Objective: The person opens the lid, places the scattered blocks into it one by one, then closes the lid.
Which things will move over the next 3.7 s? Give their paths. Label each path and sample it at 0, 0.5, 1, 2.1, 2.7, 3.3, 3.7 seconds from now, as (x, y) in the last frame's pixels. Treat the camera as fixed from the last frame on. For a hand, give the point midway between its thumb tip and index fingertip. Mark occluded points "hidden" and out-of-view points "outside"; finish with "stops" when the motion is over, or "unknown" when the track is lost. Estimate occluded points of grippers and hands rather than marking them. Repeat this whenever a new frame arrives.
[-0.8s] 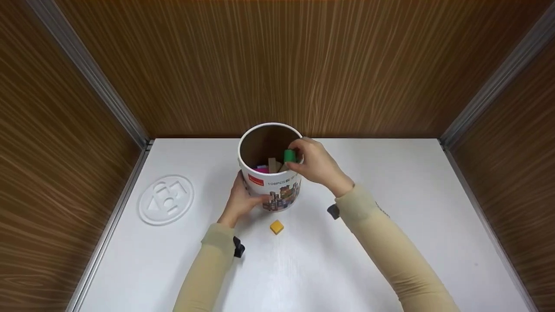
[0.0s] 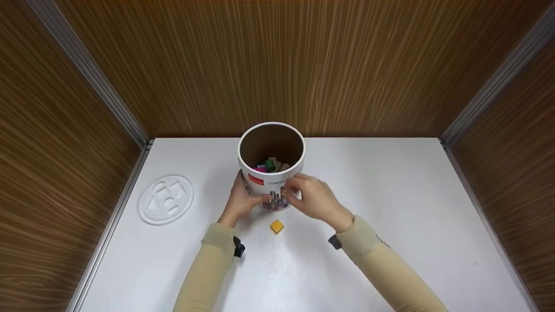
yellow wooden block: (277, 226) (277, 226) (275, 227) (284, 230) (294, 218) (300, 195) (299, 173)
right hand: (290, 190) (286, 216) (281, 226) (289, 232) (295, 218) (301, 195) (299, 174)

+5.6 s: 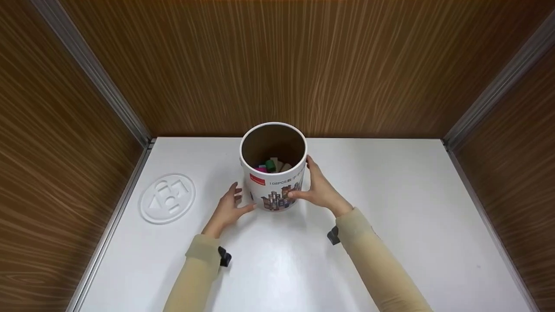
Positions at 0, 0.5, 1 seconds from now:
left hand: (250, 191) (229, 192) (195, 194)

